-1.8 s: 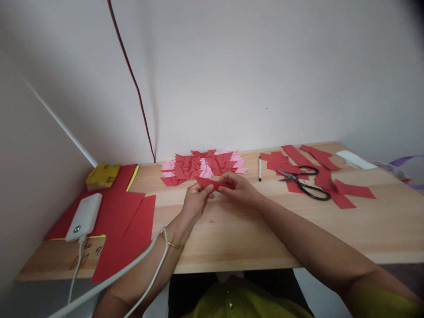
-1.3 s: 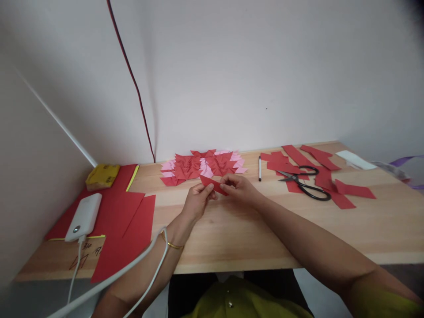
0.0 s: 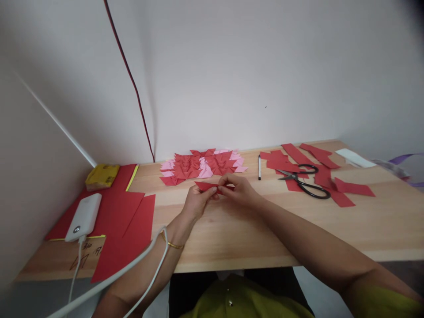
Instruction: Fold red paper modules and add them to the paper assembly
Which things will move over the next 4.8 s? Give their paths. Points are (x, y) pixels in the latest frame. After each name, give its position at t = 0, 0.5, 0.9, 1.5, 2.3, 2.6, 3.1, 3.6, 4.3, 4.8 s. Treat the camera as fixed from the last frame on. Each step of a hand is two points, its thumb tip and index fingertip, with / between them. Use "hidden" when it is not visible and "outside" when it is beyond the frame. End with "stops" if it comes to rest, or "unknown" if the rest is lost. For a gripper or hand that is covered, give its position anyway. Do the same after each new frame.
left hand: (217, 189)/(217, 187) (217, 189)/(217, 188) (217, 189)/(216, 189) (215, 187)/(212, 190) (217, 190)/(216, 187) (219, 191)/(217, 188) (211, 183)/(212, 187) (225, 188)/(222, 189) (217, 185)/(215, 184) (215, 185)/(213, 189)

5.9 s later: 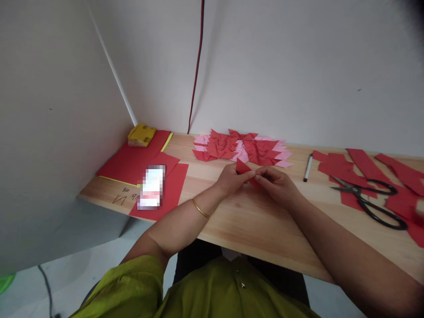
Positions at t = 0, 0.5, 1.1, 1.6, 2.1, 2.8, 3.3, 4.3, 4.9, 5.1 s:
red folded paper piece: (248, 173) (250, 176) (248, 174) (253, 168) (254, 168) (257, 169) (256, 169) (256, 174) (254, 168) (251, 167)
left hand: (255, 172)/(251, 178) (258, 174)/(252, 181) (255, 172)/(247, 178) (254, 171)/(252, 169) (252, 167)/(249, 172) (245, 160)/(247, 166) (248, 161)/(249, 169) (255, 171)/(252, 172) (256, 172)/(252, 169) (256, 173)/(253, 168)
right hand: (255, 177)/(255, 180) (258, 179)/(258, 181) (255, 177)/(257, 181) (257, 176)/(256, 175) (257, 177)/(255, 174) (258, 176)/(257, 173) (258, 178)/(257, 173) (260, 173)/(261, 178) (262, 171)/(265, 171) (259, 174)/(261, 171)

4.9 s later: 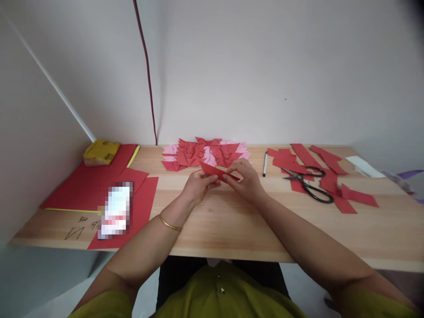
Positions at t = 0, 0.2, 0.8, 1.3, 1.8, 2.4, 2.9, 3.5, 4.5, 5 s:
red folded paper piece: (218, 173) (217, 172) (216, 174) (214, 175) (216, 176) (216, 176) (216, 177) (215, 180) (217, 194) (220, 194)
left hand: (220, 177)/(218, 174) (220, 178)/(218, 173) (222, 180)/(221, 171) (222, 182)/(224, 171) (223, 183)/(224, 177) (221, 179)/(220, 176) (222, 179)/(221, 176) (220, 176)/(217, 178) (214, 176)/(218, 176) (215, 195)/(219, 194)
right hand: (225, 175)/(228, 175) (224, 177)/(226, 175) (225, 178)/(221, 180) (222, 180)/(221, 178) (225, 178)/(224, 175) (225, 177)/(223, 177) (224, 178)/(224, 181) (225, 179)/(224, 182) (224, 189)/(224, 191) (224, 189)/(220, 189)

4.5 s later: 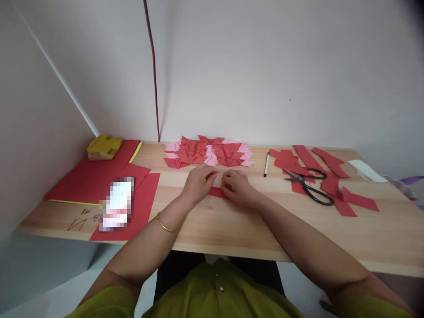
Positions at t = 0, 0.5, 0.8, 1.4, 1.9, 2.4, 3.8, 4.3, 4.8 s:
red folded paper piece: (218, 192) (220, 192) (222, 193) (222, 192) (224, 194) (225, 198) (224, 199) (220, 190) (226, 189)
left hand: (216, 174)/(219, 174) (216, 193)/(220, 192) (213, 195)/(219, 194) (220, 208)/(224, 197) (227, 222)/(225, 197) (233, 240)/(224, 201) (219, 235)/(223, 204) (222, 193)/(220, 180) (223, 185)/(223, 190)
right hand: (224, 187)/(225, 189) (225, 188)/(221, 187) (226, 190)/(221, 189) (225, 194)/(221, 190) (229, 197)/(223, 191) (232, 211)/(226, 202) (230, 201)/(228, 195) (224, 196)/(229, 196) (225, 185)/(229, 188)

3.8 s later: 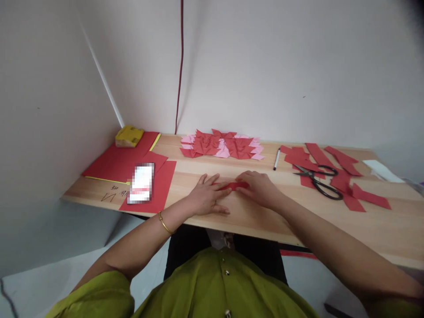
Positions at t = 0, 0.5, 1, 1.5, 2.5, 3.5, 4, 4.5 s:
red folded paper piece: (235, 185) (231, 177) (237, 177) (234, 169) (234, 169) (234, 168) (234, 167) (232, 161)
left hand: (228, 214)/(234, 190) (233, 179)/(231, 169) (234, 173)/(234, 177) (230, 162)/(227, 163) (234, 161)/(231, 167) (237, 166)/(232, 171) (237, 168)/(232, 172) (234, 165)/(232, 166)
right hand: (240, 187)/(238, 183) (235, 182)/(239, 183) (237, 172)/(239, 176) (238, 166)/(242, 172) (237, 168)/(240, 173) (237, 167)/(239, 172) (237, 168)/(238, 172) (237, 165)/(240, 169)

